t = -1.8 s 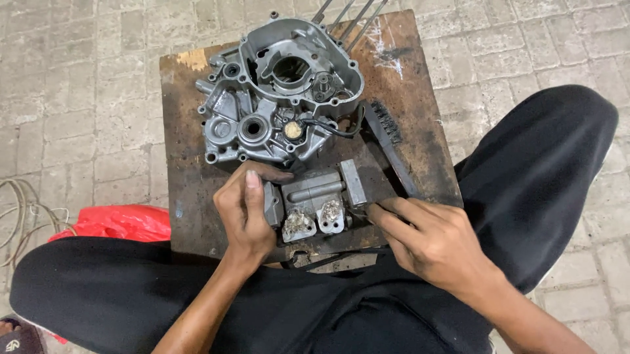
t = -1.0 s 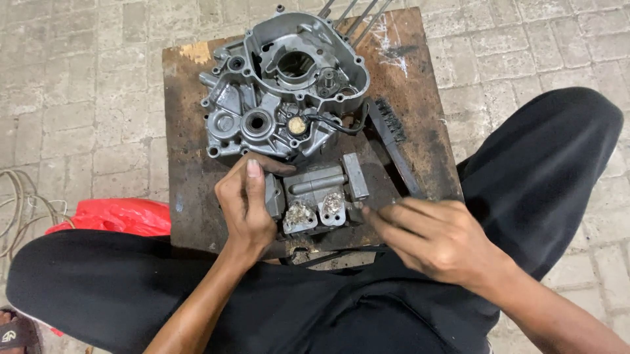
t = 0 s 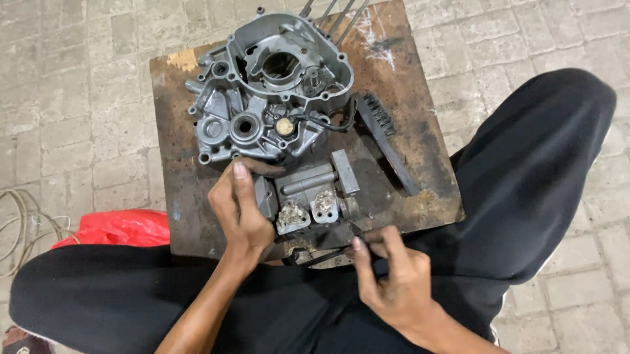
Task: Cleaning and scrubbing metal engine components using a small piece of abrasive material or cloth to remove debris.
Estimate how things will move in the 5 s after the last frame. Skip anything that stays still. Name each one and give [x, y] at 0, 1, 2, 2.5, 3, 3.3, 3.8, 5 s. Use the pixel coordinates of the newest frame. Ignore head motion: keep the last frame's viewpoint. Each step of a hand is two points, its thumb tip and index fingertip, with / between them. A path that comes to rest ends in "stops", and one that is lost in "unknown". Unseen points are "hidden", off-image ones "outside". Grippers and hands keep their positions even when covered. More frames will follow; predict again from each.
thin flat grey abrasive strip: [356, 231] [346, 219] [344, 216] [344, 214] [346, 207] [346, 209] [343, 217] [344, 210]
left hand: [242, 169]/[277, 172] [242, 168]/[271, 181] [243, 171]/[270, 182] [247, 170]/[272, 183] [249, 172]/[271, 184] [249, 173]/[273, 185] [250, 179]/[274, 189] [254, 188]/[277, 190]
right hand: [360, 243]/[367, 242] [346, 228]/[353, 238] [342, 226]/[353, 239] [345, 224]/[353, 234] [345, 224]/[353, 232] [346, 226]/[351, 229] [348, 230]/[353, 234] [347, 234]/[348, 221]

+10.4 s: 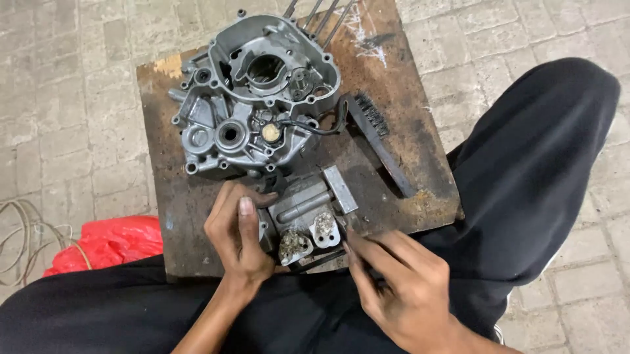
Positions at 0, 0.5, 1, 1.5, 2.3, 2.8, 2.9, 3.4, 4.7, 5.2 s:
small grey metal compressor body: [307, 219] [310, 217] [308, 220] [309, 210] [307, 204] [306, 203] [308, 206] [309, 202] [309, 209] [304, 213]
thin flat grey abrasive strip: [344, 230] [343, 215] [346, 227] [385, 132] [353, 130] [344, 132] [340, 136] [341, 147] [352, 143] [329, 167]
black cloth rag: hidden hidden hidden hidden [244, 200] [244, 211] [246, 214] [244, 198] [247, 213] [236, 208]
left hand: [251, 201]/[275, 203] [255, 204]/[274, 205] [250, 198]/[274, 200] [249, 187]/[268, 191] [250, 177]/[266, 184] [266, 193]/[271, 177] [263, 192]/[272, 180] [250, 176]/[271, 181] [245, 161]/[238, 183] [269, 201]/[251, 189]
right hand: [352, 252]/[350, 236] [354, 246]/[348, 227] [355, 250]/[354, 239] [395, 137]/[394, 129] [366, 133]/[360, 132] [359, 132]/[352, 131] [357, 133]/[351, 135] [352, 149]/[349, 152] [365, 140]/[358, 144] [344, 160]/[337, 160]

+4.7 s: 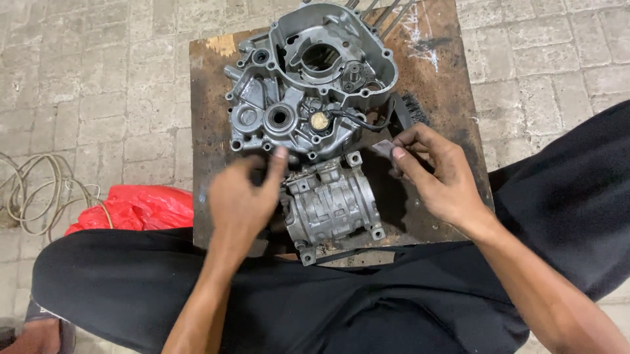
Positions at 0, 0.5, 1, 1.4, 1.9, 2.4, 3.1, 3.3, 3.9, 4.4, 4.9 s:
small grey metal compressor body: [330, 207] [324, 210] [316, 212] [312, 212] [310, 214] [311, 212] [324, 209] stops
thin flat grey abrasive strip: [384, 148] [362, 169] [305, 207] [301, 208] hidden hidden [365, 184] [366, 182] [375, 166] [343, 181] [341, 183]
black cloth rag: [268, 202] [261, 195] [256, 191] [255, 192] [254, 192] [254, 191] [259, 193] [261, 192] [248, 178] stops
left hand: [276, 150]/[262, 170] [295, 193]/[278, 178] [283, 187]/[274, 174] [282, 187]/[273, 175] [281, 188]/[272, 174] [282, 189]/[272, 176] [265, 184]/[260, 165] [278, 186]/[272, 170] [218, 166]/[203, 155] [228, 162]/[185, 160] [230, 163]/[194, 162]
right hand: [398, 147]/[391, 150] [378, 164]/[370, 163] [313, 203]/[308, 200] [309, 207]/[319, 214] [312, 204]/[324, 218] [324, 202]/[324, 216] [380, 183]/[379, 178] [379, 182]/[374, 176] [378, 168]/[375, 161] [354, 178]/[354, 184] [351, 175]/[352, 184]

